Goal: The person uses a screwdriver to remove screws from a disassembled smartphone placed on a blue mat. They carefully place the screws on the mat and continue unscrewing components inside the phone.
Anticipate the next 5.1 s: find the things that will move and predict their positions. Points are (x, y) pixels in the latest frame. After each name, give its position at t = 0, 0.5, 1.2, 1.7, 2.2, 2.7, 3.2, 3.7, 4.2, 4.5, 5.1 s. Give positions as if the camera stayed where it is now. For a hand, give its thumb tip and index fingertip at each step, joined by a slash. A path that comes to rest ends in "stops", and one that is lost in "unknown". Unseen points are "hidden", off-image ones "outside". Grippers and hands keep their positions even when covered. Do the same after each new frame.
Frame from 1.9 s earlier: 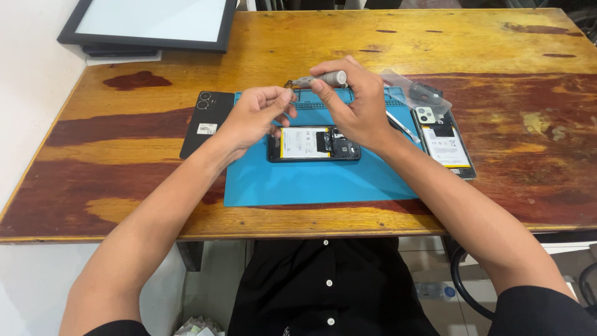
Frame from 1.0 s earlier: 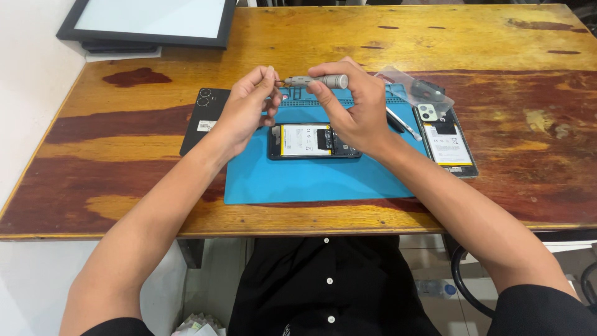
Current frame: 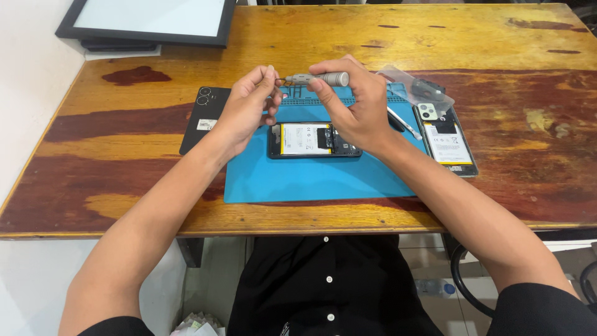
silver precision screwdriver: (315, 79) (316, 79) (329, 73) (353, 60) (364, 79) (362, 83) (360, 83) (366, 80) (377, 71) (379, 66) (379, 66)
left hand: (272, 68)/(277, 90) (274, 69)/(279, 92) (296, 91)/(294, 95) (336, 99)/(334, 102) (356, 124)/(351, 117) (351, 126)/(348, 118) (350, 120)/(353, 115) (354, 123)/(355, 116) (352, 120)/(349, 118) (355, 113)/(351, 108) (354, 137)/(351, 128)
right hand: (312, 82)/(315, 69) (313, 79)/(318, 69) (325, 62)/(329, 64) (343, 48)/(355, 62) (352, 74)/(371, 79) (351, 75)/(365, 82) (351, 80)/(367, 82) (356, 74)/(371, 79) (370, 61)/(387, 68) stops

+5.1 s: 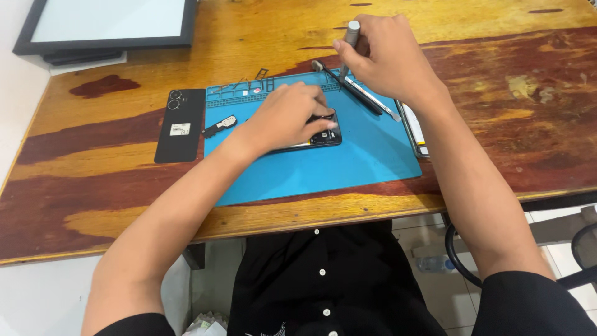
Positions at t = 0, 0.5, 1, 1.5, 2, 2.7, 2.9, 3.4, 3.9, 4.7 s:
silver precision screwdriver: (348, 51) (345, 54) (345, 54) (334, 48) (325, 56) (314, 63) stops
left hand: (331, 128)/(328, 119) (331, 128)/(330, 129) (330, 123)/(325, 119) (310, 78)/(308, 95) (291, 63)/(299, 82) (292, 64)/(301, 85) stops
right hand: (337, 43)/(355, 50) (334, 47)/(351, 54) (334, 48)/(354, 55) (327, 38)/(337, 40) (319, 52)/(322, 46) (311, 64)/(314, 55) stops

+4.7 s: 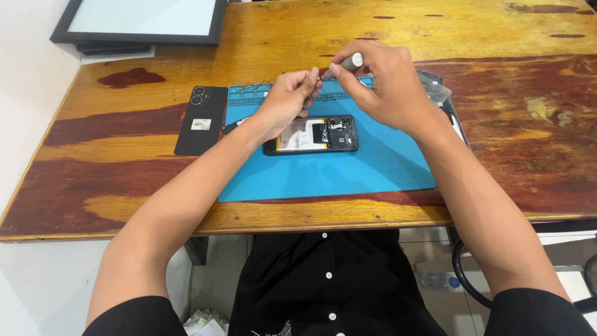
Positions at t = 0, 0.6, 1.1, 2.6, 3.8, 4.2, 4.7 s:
silver precision screwdriver: (338, 68) (340, 67) (351, 61) (357, 84) stops
left hand: (317, 70)/(322, 92) (318, 71)/(322, 91) (313, 67)/(328, 84) (342, 100)/(349, 115) (317, 68)/(333, 82) (312, 83)/(310, 75) (316, 101)/(323, 95)
right hand: (334, 70)/(338, 64) (336, 66)/(339, 61) (346, 55)/(349, 53) (352, 82)/(357, 78) (339, 77)/(350, 71) (349, 101)/(347, 76) (348, 99)/(346, 71)

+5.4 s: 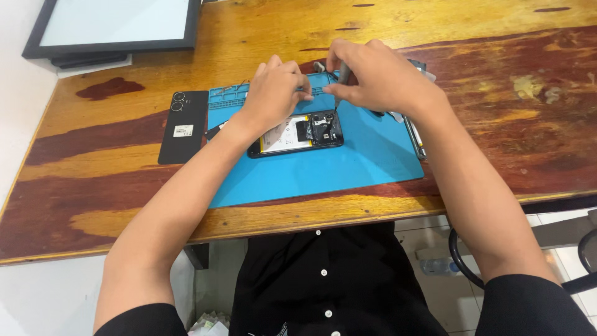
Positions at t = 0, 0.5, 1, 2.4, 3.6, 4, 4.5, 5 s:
silver precision screwdriver: (342, 81) (341, 85) (349, 83) (331, 81) (326, 56) (327, 56) (328, 56) (348, 67)
left hand: (309, 97)/(307, 93) (310, 95)/(305, 90) (309, 87)/(303, 86) (307, 70)/(304, 78) (298, 62)/(305, 79) (298, 63)/(306, 79) (301, 65)/(309, 77) (320, 99)/(327, 114)
right hand: (330, 93)/(335, 68) (325, 91)/(342, 76) (339, 82)/(353, 70) (326, 93)/(322, 72) (315, 57)/(323, 46) (314, 57)/(323, 46) (316, 55)/(324, 47) (333, 68)/(343, 54)

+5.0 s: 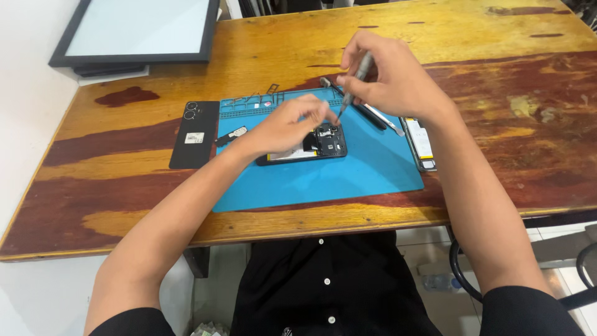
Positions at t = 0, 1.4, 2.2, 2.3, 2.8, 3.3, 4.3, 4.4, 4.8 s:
silver precision screwdriver: (355, 82) (353, 118) (352, 110) (350, 115) (343, 115) (343, 119) (352, 115) stops
left hand: (327, 112)/(333, 125) (324, 163)/(341, 150) (324, 163)/(337, 146) (325, 163)/(335, 147) (305, 170)/(338, 128) (300, 145)/(301, 90) (311, 109)/(307, 106) stops
right hand: (341, 82)/(350, 70) (350, 131)/(342, 127) (354, 130)/(351, 109) (350, 129)/(345, 111) (339, 133)/(331, 111) (335, 135)/(335, 116) (348, 136)/(350, 118) (350, 134)/(343, 126) (348, 137)/(347, 125)

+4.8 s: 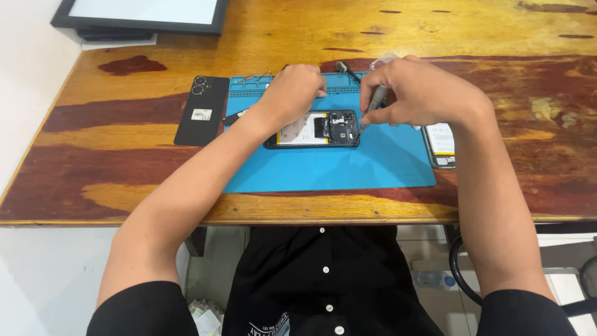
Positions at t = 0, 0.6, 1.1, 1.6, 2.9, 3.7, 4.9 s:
silver precision screwdriver: (375, 101) (373, 86) (367, 57) (364, 60) (375, 82) (360, 97) (363, 105)
left hand: (323, 92)/(319, 91) (326, 80)/(316, 84) (322, 67)/(325, 82) (319, 59)/(322, 79) (345, 114)/(343, 122) (343, 130)/(344, 139) (324, 93)/(326, 86)
right hand: (367, 125)/(367, 112) (362, 98)/(365, 86) (354, 63)/(364, 54) (348, 67)/(358, 56) (357, 90)/(365, 76) (348, 110)/(350, 98) (355, 124)/(353, 110)

